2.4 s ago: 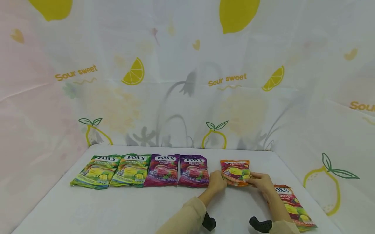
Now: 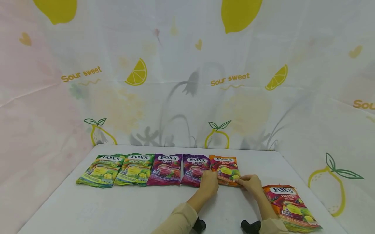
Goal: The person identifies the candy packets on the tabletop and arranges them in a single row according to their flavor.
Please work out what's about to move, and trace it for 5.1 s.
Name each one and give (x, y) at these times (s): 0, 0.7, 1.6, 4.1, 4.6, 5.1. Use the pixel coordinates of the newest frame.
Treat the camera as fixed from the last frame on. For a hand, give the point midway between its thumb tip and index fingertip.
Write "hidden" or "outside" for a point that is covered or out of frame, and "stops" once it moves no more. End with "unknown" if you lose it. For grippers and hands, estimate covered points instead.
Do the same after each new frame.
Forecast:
orange Fox's Fruits candy packet: (291, 207) (291, 207) (291, 207) hidden hidden (284, 200)
left hand: (213, 180) (213, 183) (240, 196) unknown
right hand: (236, 181) (238, 185) (268, 190) unknown

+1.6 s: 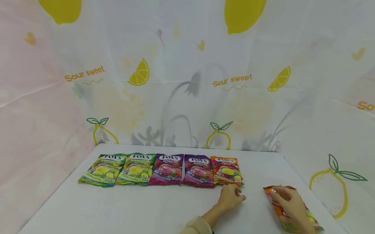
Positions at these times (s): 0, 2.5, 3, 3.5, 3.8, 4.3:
orange Fox's Fruits candy packet: (291, 209) hidden hidden (286, 200) (283, 196) (276, 186)

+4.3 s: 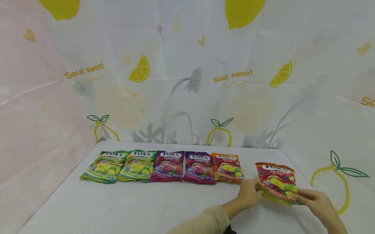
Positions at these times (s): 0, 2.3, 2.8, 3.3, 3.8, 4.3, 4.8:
orange Fox's Fruits candy packet: (277, 183) (255, 167) (255, 167) (255, 167) (255, 168) (255, 168) hidden
right hand: (291, 193) (268, 173) stops

